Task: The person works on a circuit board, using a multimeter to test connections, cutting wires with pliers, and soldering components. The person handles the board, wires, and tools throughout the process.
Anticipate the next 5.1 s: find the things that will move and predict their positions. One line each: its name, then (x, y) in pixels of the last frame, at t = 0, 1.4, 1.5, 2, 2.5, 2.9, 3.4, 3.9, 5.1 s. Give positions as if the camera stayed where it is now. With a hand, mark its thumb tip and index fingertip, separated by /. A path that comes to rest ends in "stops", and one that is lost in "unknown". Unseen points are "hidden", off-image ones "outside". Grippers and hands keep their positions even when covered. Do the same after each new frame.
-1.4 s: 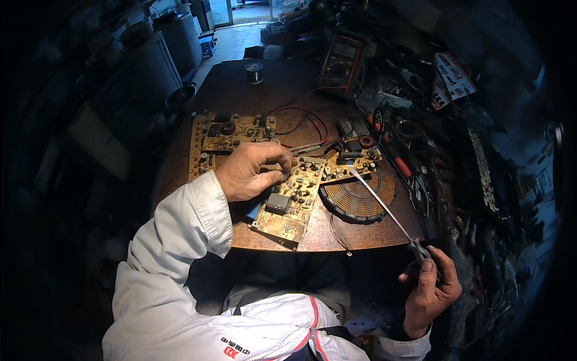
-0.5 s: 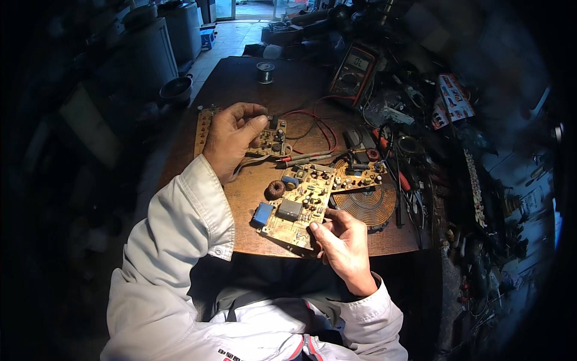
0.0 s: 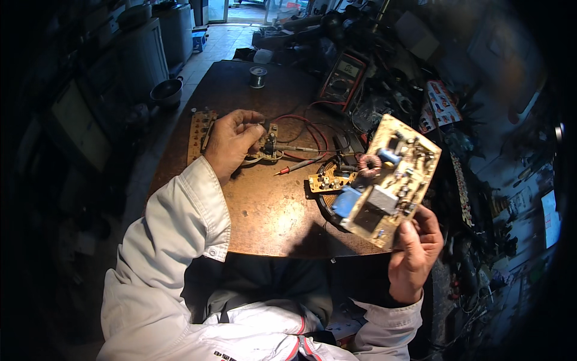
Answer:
yellow circuit board with blue capacitor and grey block: (389, 182) (337, 321) (339, 329) hidden hidden hidden hidden hidden hidden
circuit board with green underside: (264, 143) (264, 143) (264, 143) (264, 143) (264, 143) (264, 143) (264, 143) (235, 133) (342, 67)
narrow control board with ribbon cable: (198, 135) (198, 135) (198, 135) (198, 135) (198, 135) (198, 135) (198, 135) (192, 157) (228, 148)
left hand: (262, 127)/(263, 121) (175, 79)/(183, 77) (174, 79)/(182, 76) (193, 90)/(197, 88) (167, 103)/(173, 106) (205, 114)/(206, 119) (215, 129)/(208, 131) (193, 114)/(200, 106) (213, 117)/(215, 121)
right hand: (405, 224)/(409, 203) (338, 340)/(341, 333) (338, 346)/(340, 340) (379, 331)/(382, 330) (350, 323)/(354, 318) (330, 317)/(333, 310) (270, 172)/(285, 145) (241, 153)/(257, 135) (368, 70)/(354, 65)

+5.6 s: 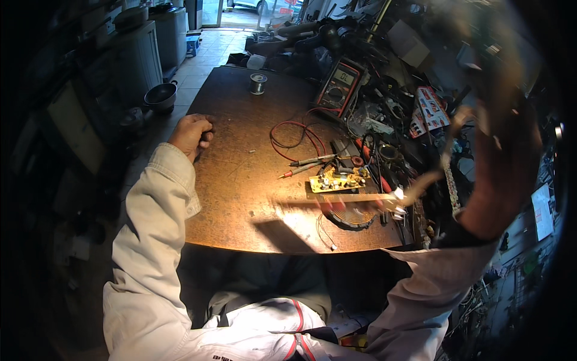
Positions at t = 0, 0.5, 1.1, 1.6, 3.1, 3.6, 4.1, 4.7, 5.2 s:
circuit board with green underside: (491, 72) (387, 315) (333, 350) hidden hidden hidden hidden hidden hidden
narrow control board with ribbon cable: (338, 199) (357, 300) (362, 336) hidden hidden hidden hidden hidden hidden
red multimeter probe: (300, 170) (300, 170) hidden hidden (298, 176) (298, 177) (307, 168) (296, 118) (319, 145)
black multimeter probe: (311, 161) (311, 161) hidden hidden (306, 166) (303, 169) (324, 129) (342, 120) (323, 152)
small glass fuse: (252, 152) (252, 152) (252, 152) (252, 152) (252, 152) (252, 152) (252, 152) (252, 152) (288, 166)
left hand: (210, 126)/(214, 120) (198, 121)/(202, 113) (162, 97)/(171, 90) (161, 114)/(168, 105) (250, 171)/(260, 165) (259, 160)/(263, 151) (288, 172)/(286, 156) (275, 136)/(276, 142) (292, 165)/(290, 159)
right hand: (492, 109)/(505, 92) (410, 312)/(403, 308) (342, 347)/(343, 345) (386, 335)/(391, 334) (318, 178)/(312, 158) (313, 174)/(306, 162) (332, 141)/(322, 122) (325, 138)/(338, 127) (314, 141)/(310, 144)

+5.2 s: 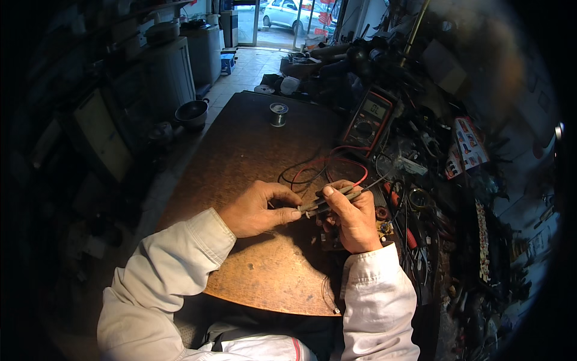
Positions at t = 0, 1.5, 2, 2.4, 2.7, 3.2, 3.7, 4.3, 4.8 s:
red multimeter probe: (329, 197) (323, 204) (347, 189) (336, 195) stops
black multimeter probe: (334, 204) (337, 216) (355, 205) (342, 210) (340, 211) (339, 211) (344, 208) (344, 209) (340, 210)
small glass fuse: (299, 209) (284, 206) (289, 208) (292, 213) (292, 213) (288, 215) (292, 212) (294, 214) (286, 212)
left hand: (299, 215)/(299, 206) (281, 203)/(286, 200) (284, 207)/(291, 202) (287, 209)/(294, 207) (288, 211)/(295, 207) (285, 212)/(291, 209) (286, 209)/(296, 205) (288, 212)/(293, 209) (284, 209)/(287, 207)
right hand: (325, 191)/(321, 192) (306, 219)/(311, 219) (332, 188)/(324, 189) (318, 194)/(312, 193) (318, 195)/(312, 195) (315, 197)/(310, 203) (321, 194)/(316, 199) (317, 195)/(313, 200) (313, 196)/(308, 200)

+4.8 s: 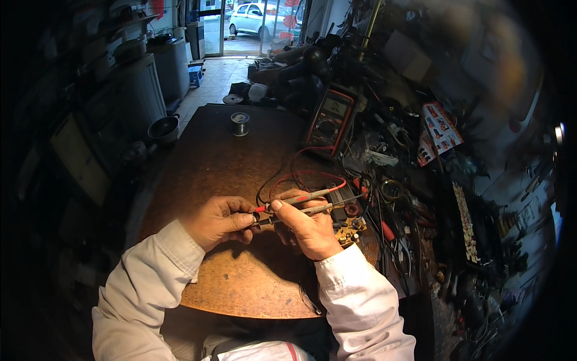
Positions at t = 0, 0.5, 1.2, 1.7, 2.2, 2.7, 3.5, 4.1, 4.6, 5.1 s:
red multimeter probe: (299, 199) (302, 197) (302, 203) (301, 207) (298, 209) (293, 215) (303, 204) (299, 205) stops
black multimeter probe: (305, 212) (310, 209) (307, 218) (306, 222) (303, 225) (297, 230) (311, 220) (305, 220) stops
small glass fuse: (255, 219) (259, 215) (260, 209) stops
right hand: (275, 201)/(272, 205) (282, 196)/(279, 200) (277, 202)/(275, 200) (276, 208)/(274, 201) (273, 209)/(272, 204) (270, 212)/(272, 207) (280, 202)/(277, 195) (277, 204)/(274, 196) stops

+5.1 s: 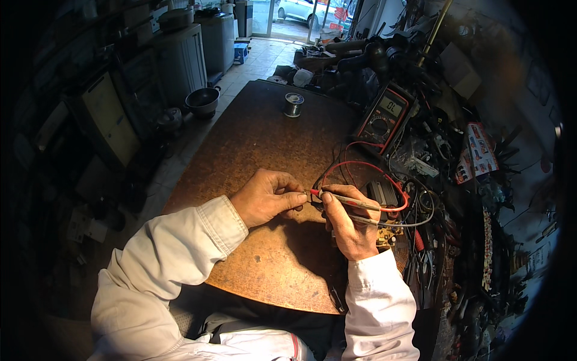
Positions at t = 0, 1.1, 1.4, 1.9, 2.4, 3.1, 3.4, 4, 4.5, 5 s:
red multimeter probe: (347, 199) (342, 203) (343, 203) (348, 199) (347, 199) (345, 198) (358, 190) (351, 198) stops
black multimeter probe: (352, 217) (343, 219) (344, 219) (351, 215) (352, 214) (351, 212) (363, 206) (354, 216) stops
small glass fuse: (306, 195) (301, 199) (304, 199) (272, 186) (280, 182) (291, 175) (296, 182) (306, 186) stops
left hand: (304, 196)/(303, 195) (300, 201)/(298, 200) (303, 201)/(301, 200) (274, 158)/(273, 157) (273, 184)/(270, 174) (289, 173)/(286, 179) (293, 176)/(294, 184) (305, 186)/(303, 191) stops
right hand: (326, 197)/(322, 192) (319, 200)/(320, 197) (320, 200)/(321, 198) (326, 195)/(324, 196) (324, 196)/(322, 197) (324, 196)/(321, 196) (340, 184)/(333, 181) (329, 193)/(327, 185) stops

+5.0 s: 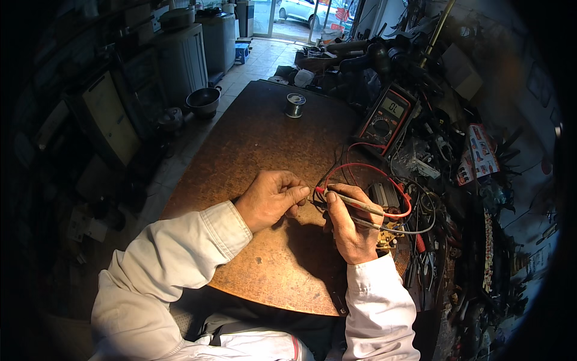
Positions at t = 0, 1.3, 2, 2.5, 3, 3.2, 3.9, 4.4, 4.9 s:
red multimeter probe: (352, 201) (347, 205) (366, 197) (448, 175) (414, 185) (421, 188) (437, 217) hidden hidden
black multimeter probe: (355, 219) (347, 220) (369, 217) (453, 183) (435, 189) (432, 192) (432, 211) (432, 211) hidden
left hand: (309, 190)/(306, 194) (306, 191)/(302, 197) (300, 186)/(295, 186) (277, 176)/(278, 164) (310, 205)/(307, 196) (309, 186)/(303, 184) (308, 183)/(308, 178) (305, 186)/(306, 180) (300, 190)/(301, 183)
right hand: (330, 195)/(330, 186) (325, 198)/(325, 197) (346, 190)/(344, 186) (443, 168)/(443, 175) (430, 181)/(426, 188) (429, 179)/(425, 188) (455, 252)/(457, 246) (497, 320)/(500, 316) (451, 354)/(458, 340)

